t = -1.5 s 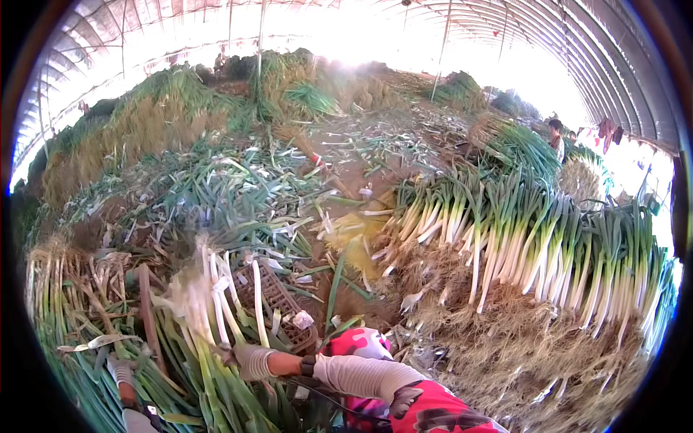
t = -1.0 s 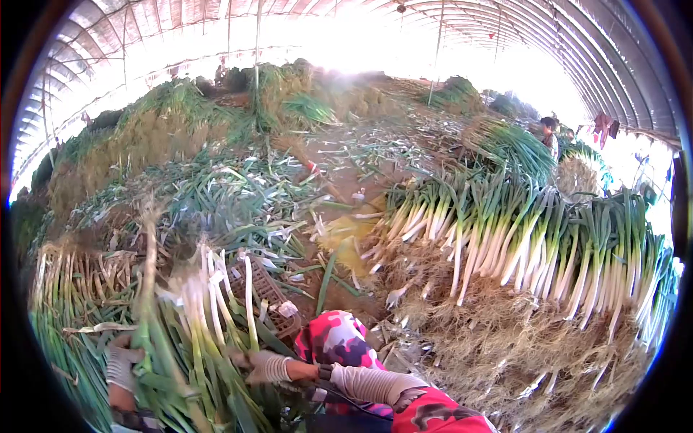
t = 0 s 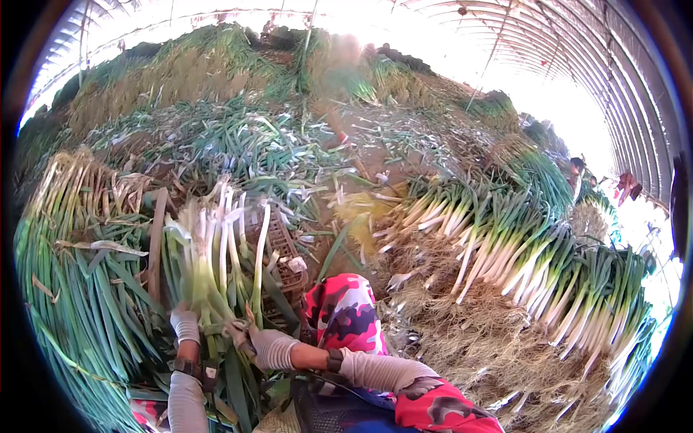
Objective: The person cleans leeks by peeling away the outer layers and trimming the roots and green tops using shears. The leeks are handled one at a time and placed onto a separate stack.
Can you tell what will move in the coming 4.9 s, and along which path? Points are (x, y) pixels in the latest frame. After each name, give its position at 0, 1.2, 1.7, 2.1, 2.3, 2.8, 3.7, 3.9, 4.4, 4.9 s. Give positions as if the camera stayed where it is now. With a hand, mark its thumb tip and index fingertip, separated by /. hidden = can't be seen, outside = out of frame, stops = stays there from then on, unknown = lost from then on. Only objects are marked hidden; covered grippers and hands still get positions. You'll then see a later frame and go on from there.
metal shears: (240, 337) (208, 262) (227, 253) (231, 248) (230, 253) (219, 259) (219, 278) (208, 306) (188, 347) (187, 336)
leek with long green leaves: (202, 284) (194, 284) (199, 292) (201, 292) (197, 294) (181, 289) hidden hidden hidden hidden
leek with brown-streaked leaves: hidden hidden hidden hidden hidden hidden hidden hidden (146, 340) (147, 311)
left hand: (187, 310)/(186, 305) (206, 322)/(188, 303) (209, 346)/(195, 319) (221, 348)/(205, 323) (214, 346)/(202, 324) (156, 323)/(150, 310) (156, 312)/(149, 296) (197, 358)/(188, 343) outside/(215, 424) (163, 344)/(156, 333)
right hand: (256, 351)/(256, 329) (217, 274)/(220, 263) (232, 275)/(237, 260) (234, 268)/(238, 255) (231, 272)/(236, 260) (223, 278)/(225, 266) (229, 305)/(226, 291) (226, 327)/(218, 313) (213, 363)/(200, 342) (211, 357)/(209, 338)

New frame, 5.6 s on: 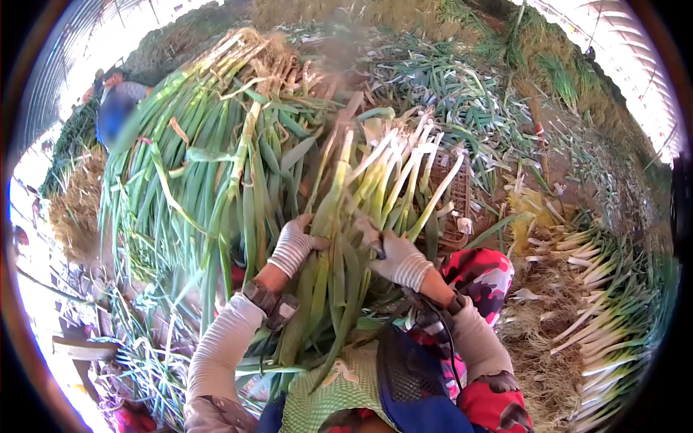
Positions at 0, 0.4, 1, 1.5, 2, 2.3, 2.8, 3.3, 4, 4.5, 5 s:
metal shears: (368, 232) (378, 263) (363, 241) (354, 211) (351, 202) (382, 251) (421, 220) (403, 194) (427, 195) (341, 210) (383, 286)
leek with brown-streaked leaves: (332, 200) (343, 223) (340, 225) (341, 218) (340, 214) (339, 223) (379, 218) (363, 195) (363, 195) hidden hidden
thin scraggly leek: (315, 189) (315, 189) (315, 189) (315, 189) (315, 189) (315, 189) (315, 189) (318, 185) (440, 40) hidden hidden
thick leek with a splayed leaf: (238, 165) (238, 165) (238, 165) (238, 165) (238, 165) (238, 165) (238, 165) (238, 165) (242, 175) (246, 183) (344, 222)
left hand: (329, 242)/(319, 219) (335, 250)/(333, 243) (328, 251)/(324, 247) (325, 251)/(319, 244) (333, 253)/(325, 244) (339, 257)/(330, 236) (375, 262)/(370, 243) (321, 210)/(310, 192) (333, 44)/(329, 44) (250, 209)/(233, 193) (350, 259)/(332, 240)
right hand: (372, 263)/(385, 242) (385, 297)/(400, 275) (373, 268)/(383, 250) (358, 233)/(366, 219) (358, 227)/(360, 215) (388, 284)/(400, 256) (416, 246)/(426, 227) (406, 217)/(416, 208) (420, 218)/(433, 204) (346, 256)/(358, 226) (394, 321)/(408, 297)

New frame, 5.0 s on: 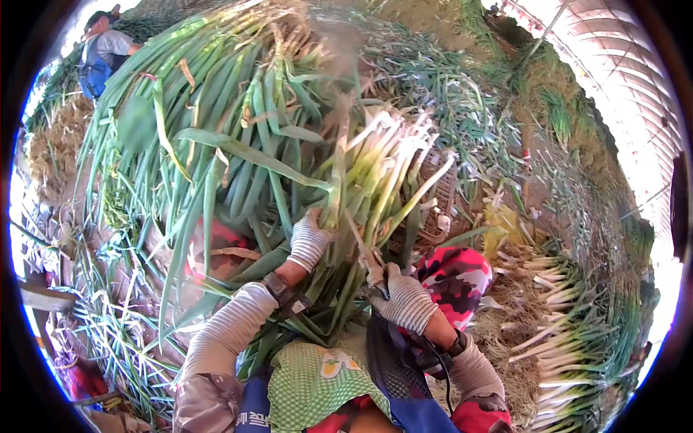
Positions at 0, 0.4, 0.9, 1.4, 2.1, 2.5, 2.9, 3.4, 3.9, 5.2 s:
metal shears: (369, 261) (357, 253) (349, 193) (346, 143) (398, 242) (412, 196) (412, 171) (404, 167) (388, 171) (393, 203)
thick leek with a splayed leaf: (335, 195) (331, 192) (332, 196) (331, 199) (358, 192) (371, 208) (370, 211) (369, 200) (365, 192) hidden
leek with broad green leaves: hidden hidden hidden hidden hidden hidden hidden hidden (283, 64) (351, 161)
left hand: (337, 231)/(322, 209) (333, 231)/(317, 209) (333, 234)/(317, 212) (334, 234)/(315, 213) (360, 223)/(350, 190) (362, 258)/(350, 226) (363, 251)/(359, 223) (371, 230)/(358, 213) (292, 88)/(279, 66) (338, 185)/(325, 166)
right hand: (376, 297)/(391, 275) (360, 289)/(378, 267) (351, 217)/(366, 205) (344, 156)/(351, 152) (400, 279)/(414, 257) (409, 215)/(412, 203) (411, 186)/(410, 178) (401, 184)/(406, 187) (385, 197)/(395, 186) (385, 223)/(398, 214)

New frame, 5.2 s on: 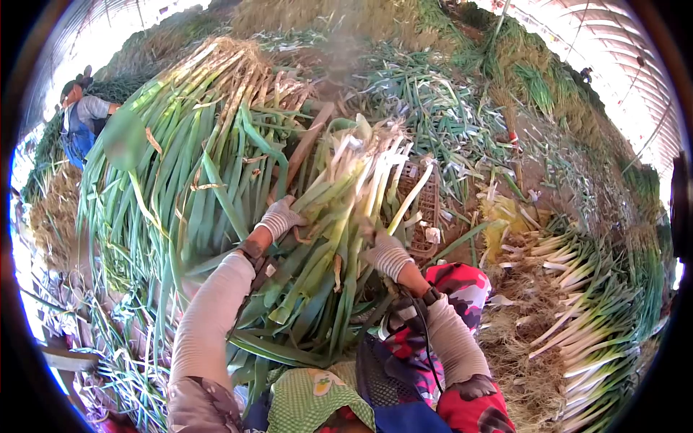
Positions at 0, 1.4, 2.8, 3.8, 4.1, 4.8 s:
metal shears: (367, 232) (377, 188) (365, 236) (365, 224) (371, 195) (399, 188)
leek with broad green leaves: (319, 197) (331, 213) hidden hidden hidden hidden
leek with dry outer skin: hidden hidden (292, 153) (335, 219) (337, 213) (339, 198)
leek with a dry brown leaf: hidden hidden (259, 149) (294, 200) stops
left hand: (309, 224)/(296, 206) (309, 266)/(305, 253) (275, 186)/(275, 179) (329, 242)/(320, 231) (330, 242)/(323, 232) (349, 236)/(336, 223)
right hand: (361, 254)/(375, 241) (377, 202)/(384, 201) (359, 265)/(374, 241) (366, 245)/(379, 236) (369, 213)/(375, 202) (394, 207)/(402, 188)

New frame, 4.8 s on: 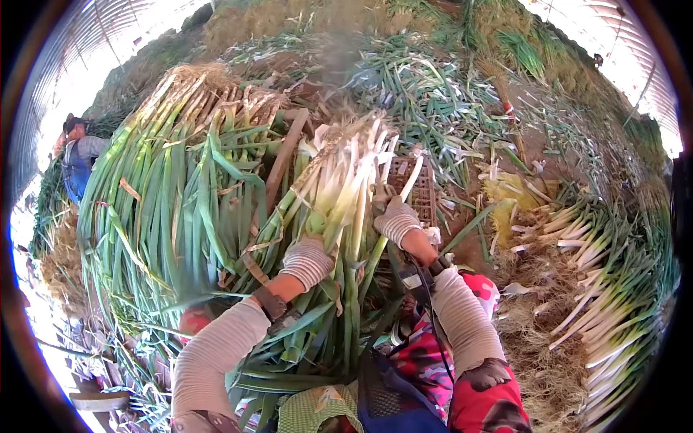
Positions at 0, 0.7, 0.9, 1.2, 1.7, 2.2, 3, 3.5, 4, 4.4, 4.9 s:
metal shears: (381, 196) (377, 186) (370, 179) (360, 204) (355, 252) (351, 318) (352, 277) (373, 199) (390, 190) (388, 193) (359, 220)
leek with a dry brown leaf: (279, 219) (279, 219) (281, 223) (290, 221) (278, 191) (319, 229) (310, 229) (317, 211) (314, 210) (308, 219) (276, 225)
left hand: (333, 258)/(319, 245) (265, 239)/(255, 229) (271, 248)/(261, 234) (276, 247)/(269, 241) (266, 222)/(252, 211) (310, 252)/(302, 252) (293, 240)/(289, 243) (290, 240)/(287, 239) (284, 231)/(291, 210) (304, 244)/(292, 235) (288, 259)/(283, 255)
right hand: (378, 219)/(385, 195) (373, 207)/(385, 198) (365, 200)/(381, 191) (357, 215)/(364, 206) (348, 280)/(371, 255) (355, 353)/(372, 326) (346, 304)/(367, 284) (374, 219)/(364, 205) (386, 214)/(378, 198) (380, 209)/(389, 203) (365, 253)/(378, 231)

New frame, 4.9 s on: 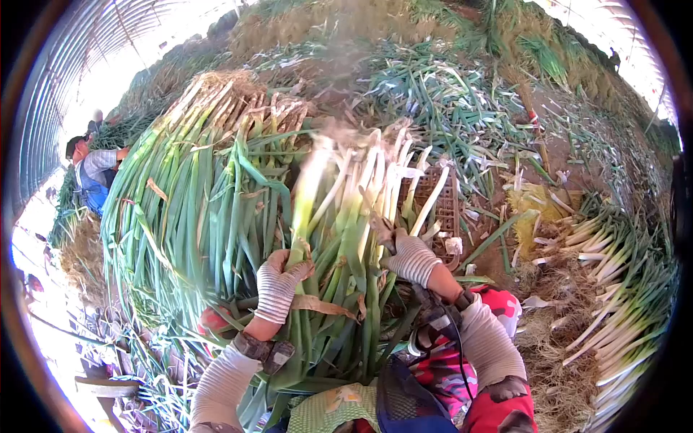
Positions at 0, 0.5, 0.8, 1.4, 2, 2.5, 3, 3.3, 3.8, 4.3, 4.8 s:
metal shears: (381, 228) (374, 214) (370, 206) (368, 218) (338, 252) (355, 303) (379, 315) (376, 311) (347, 223) (352, 203) (409, 295)
leek with a dry brown leaf: (300, 231) (343, 245) (326, 242) (308, 241) hidden hidden hidden hidden hidden hidden hidden
leek with bent green leaves: hidden hidden hidden (237, 152) (247, 240) (301, 256) (340, 259) (339, 261) (339, 249) stops
left hand: (310, 264)/(305, 259) (346, 278)/(326, 265) (324, 264)/(314, 257) (243, 176)/(230, 170) (252, 309)/(239, 287) (299, 279)/(287, 273) (346, 292)/(334, 281) (346, 299)/(332, 281) (344, 299)/(333, 284) (350, 302)/(334, 281) (341, 298)/(324, 274)
right hand: (386, 261)/(400, 239) (377, 238)/(392, 226) (364, 230)/(375, 217) (362, 247)/(377, 223) (338, 287)/(349, 250) (359, 328)/(375, 296) (386, 343)/(404, 318) (384, 335)/(401, 312) (353, 241)/(348, 233) (354, 220)/(359, 203) (409, 320)/(425, 296)

